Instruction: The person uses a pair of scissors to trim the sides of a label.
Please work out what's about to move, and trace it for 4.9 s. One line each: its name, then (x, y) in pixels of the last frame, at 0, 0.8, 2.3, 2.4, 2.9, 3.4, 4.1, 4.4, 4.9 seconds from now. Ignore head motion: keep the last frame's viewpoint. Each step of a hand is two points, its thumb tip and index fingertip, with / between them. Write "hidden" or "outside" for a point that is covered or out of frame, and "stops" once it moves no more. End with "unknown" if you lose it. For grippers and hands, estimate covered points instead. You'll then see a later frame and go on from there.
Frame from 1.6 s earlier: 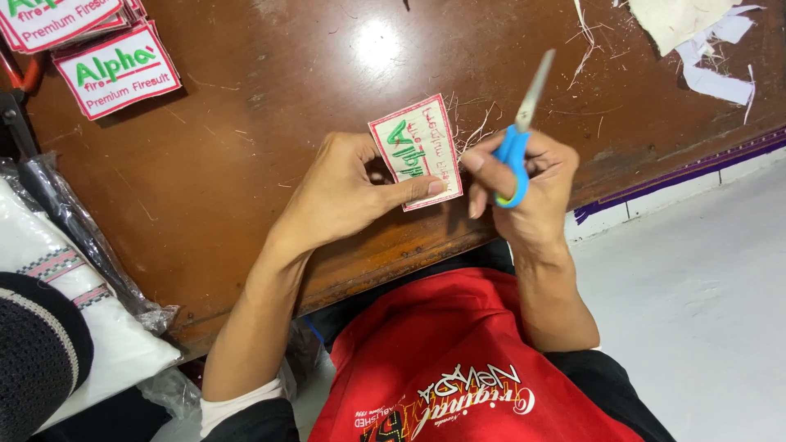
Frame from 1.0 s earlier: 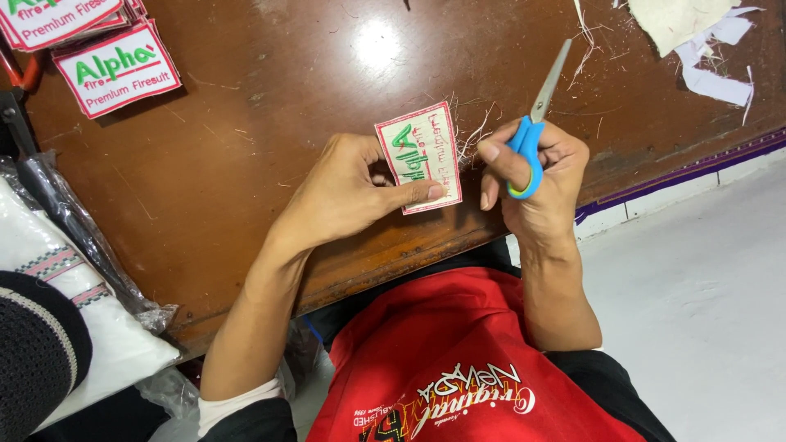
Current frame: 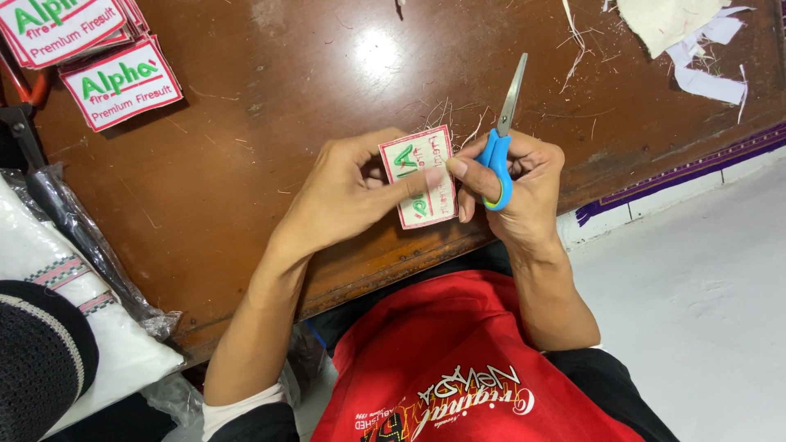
Alpha embroidered label: (420, 177) (423, 184) (417, 184) (417, 183) (418, 183) (417, 180) (397, 158) stops
blue-handled scissors: (501, 136) (516, 128) (493, 137) (507, 132) (504, 137) (497, 140) (468, 206) (457, 212) (455, 210)
left hand: (439, 175)/(435, 169) (439, 173)/(432, 183) (435, 171)/(427, 183) (432, 171)/(431, 175) (434, 169)/(437, 171) (432, 165)/(434, 165) (414, 153)/(407, 139) (417, 158)/(404, 137) (418, 158)/(408, 137)
right hand: (449, 160)/(457, 166) (471, 146)/(473, 157) (448, 164)/(454, 169) (459, 155)/(469, 167) (458, 159)/(467, 169) (450, 165)/(457, 172) (436, 241)/(449, 230) (428, 254)/(442, 238) (422, 245)/(443, 240)

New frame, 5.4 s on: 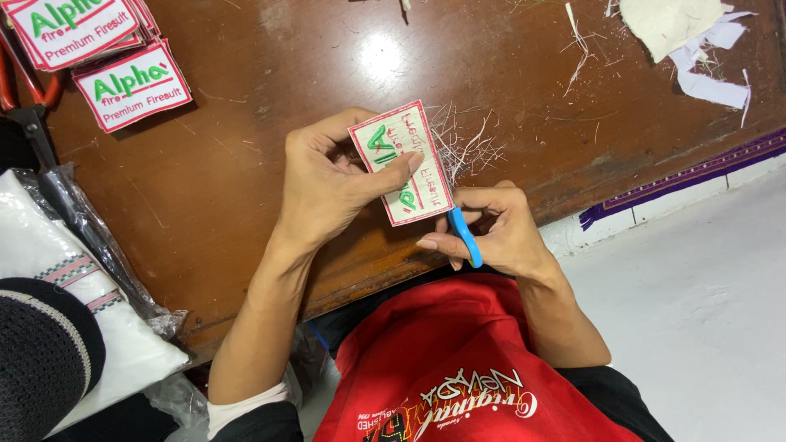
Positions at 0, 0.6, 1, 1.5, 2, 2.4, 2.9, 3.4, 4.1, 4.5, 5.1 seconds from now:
Alpha embroidered label: (402, 163) (401, 163) (401, 164) (400, 164) (401, 166) (402, 168) (402, 169) (403, 170) (406, 175) (409, 181) (412, 186)
left hand: (420, 159)/(408, 139) (419, 160)/(407, 139) (419, 161)/(407, 141) (418, 161)/(405, 139) (419, 162)/(408, 142) (422, 165)/(410, 145) (421, 166)/(409, 145) (422, 168)/(413, 147) (425, 172)/(415, 149) (423, 159)/(419, 152) (427, 164)/(423, 157)
right hand: (421, 244)/(439, 241) (419, 248)/(432, 235) (418, 249)/(435, 240) (419, 248)/(441, 242) (418, 250)/(433, 237) (417, 249)/(425, 224) (414, 245)/(426, 225) (415, 244)/(427, 224) (418, 237)/(433, 228) (420, 241)/(429, 226) (422, 219)/(439, 229)

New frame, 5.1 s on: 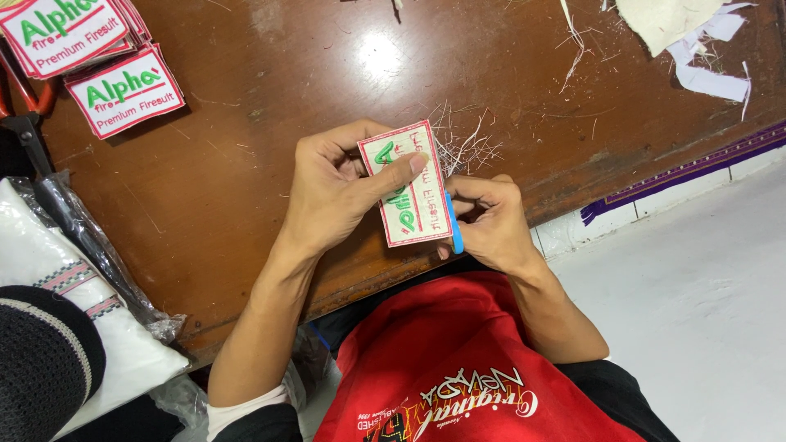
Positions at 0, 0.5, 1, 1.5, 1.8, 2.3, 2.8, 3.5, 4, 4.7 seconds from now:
Alpha embroidered label: (407, 183) (411, 188) (413, 190) (405, 183) (407, 181) (404, 183) (392, 177) stops
blue-handled scissors: (448, 198) (449, 195) (451, 194) (510, 158) (499, 156) (494, 154) (456, 199) (445, 192) stops
left hand: (421, 161)/(417, 154) (424, 167)/(420, 159) (428, 170)/(425, 161) (422, 164)/(421, 153) (426, 166)/(422, 148) (422, 164)/(412, 155) (409, 154)/(397, 142) (408, 153)/(396, 132) stops
right hand: (417, 216)/(435, 226) (418, 214)/(426, 218) (422, 211)/(442, 218) (459, 177)/(472, 183) (449, 175)/(449, 168) (448, 163)/(452, 166) (430, 216)/(454, 215) (433, 199)/(459, 204) (437, 198)/(458, 200) (458, 197)/(459, 194)

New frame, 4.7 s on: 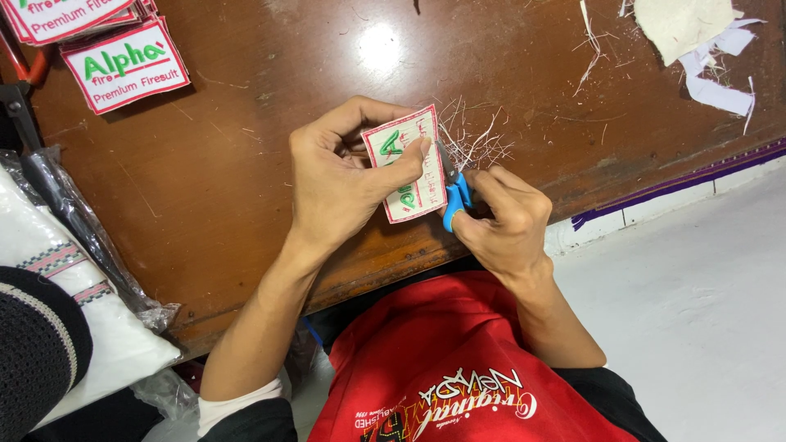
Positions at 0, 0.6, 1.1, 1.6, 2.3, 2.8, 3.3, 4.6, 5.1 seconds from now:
Alpha embroidered label: (405, 165) (403, 167) (403, 165) (403, 163) (403, 161) (411, 156) (416, 167) (426, 183) (421, 177)
blue-handled scissors: (454, 184) (456, 180) (456, 184) (456, 185) (468, 178) (464, 196) (493, 178) (535, 132) (506, 153)
left hand: (429, 142)/(417, 122) (425, 143)/(413, 125) (427, 143)/(415, 119) (428, 143)/(414, 120) (426, 139)/(414, 115) (429, 141)/(418, 114) (435, 156)/(423, 122) (442, 170)/(434, 145) (438, 167)/(428, 139)
right hand: (468, 193)/(470, 191) (475, 191)/(472, 185) (452, 189)/(468, 187) (450, 190)/(469, 191) (457, 183)/(481, 202) (430, 226)/(460, 228) (452, 206)/(462, 203) (482, 151)/(487, 159) (452, 185)/(463, 187)

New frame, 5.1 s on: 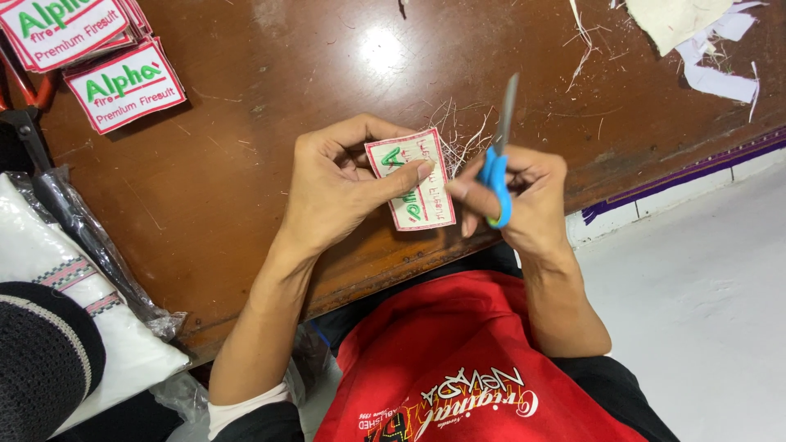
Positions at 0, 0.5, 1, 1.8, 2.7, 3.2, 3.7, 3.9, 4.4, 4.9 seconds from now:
Alpha embroidered label: (413, 180) (405, 175) (407, 173) (411, 174) (413, 179) (413, 182) (405, 170) (416, 143) (441, 141) (456, 135)
blue-handled scissors: (497, 153) (461, 202) (459, 201) (458, 199) (457, 193) (456, 192) (515, 150) (539, 149) (517, 153) (522, 148)
left hand: (428, 170)/(418, 142) (421, 159)/(405, 136) (422, 157)/(407, 137) (426, 157)/(411, 137) (428, 163)/(417, 141) (428, 166)/(419, 141) (422, 157)/(416, 130) (424, 170)/(426, 164) (444, 196)/(456, 194) (433, 173)/(445, 158)
right hand: (445, 187)/(456, 189) (442, 232)/(445, 224) (434, 225)/(454, 233) (430, 224)/(462, 234) (433, 219)/(448, 226) (438, 214)/(453, 226) (464, 166)/(473, 178) (485, 164)/(487, 166) (469, 180)/(468, 173) (476, 174)/(477, 174)

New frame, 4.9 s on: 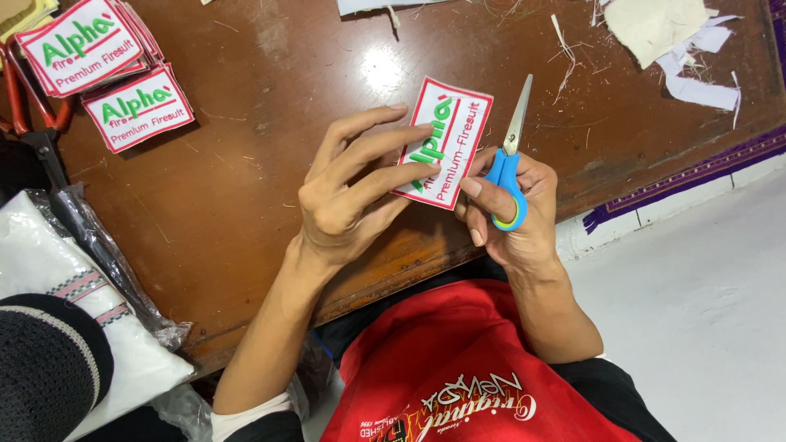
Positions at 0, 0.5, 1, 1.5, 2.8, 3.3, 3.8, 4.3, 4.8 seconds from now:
Alpha embroidered label: (443, 144) (416, 148) (409, 148) (411, 163) (393, 173) (392, 175) (390, 183) (401, 188) (402, 195)
blue-handled scissors: (507, 155) (511, 152) (495, 146) (493, 113) (493, 122) (509, 120) (493, 138) (499, 126) (499, 103)
left hand: (421, 179)/(432, 164) (413, 148)/(395, 114) (391, 135)/(387, 107) (421, 148)/(417, 90) (430, 162)/(420, 155) (426, 165)/(417, 158) (431, 177)/(421, 165) (433, 186)/(425, 177) (433, 193)/(431, 186)
right hand: (465, 180)/(466, 180) (463, 169)/(467, 153) (448, 172)/(460, 161) (442, 141)/(454, 136) (442, 149)/(453, 144) (458, 140)/(468, 141) (439, 166)/(449, 161) (448, 150)/(459, 147) (451, 128)/(459, 132)

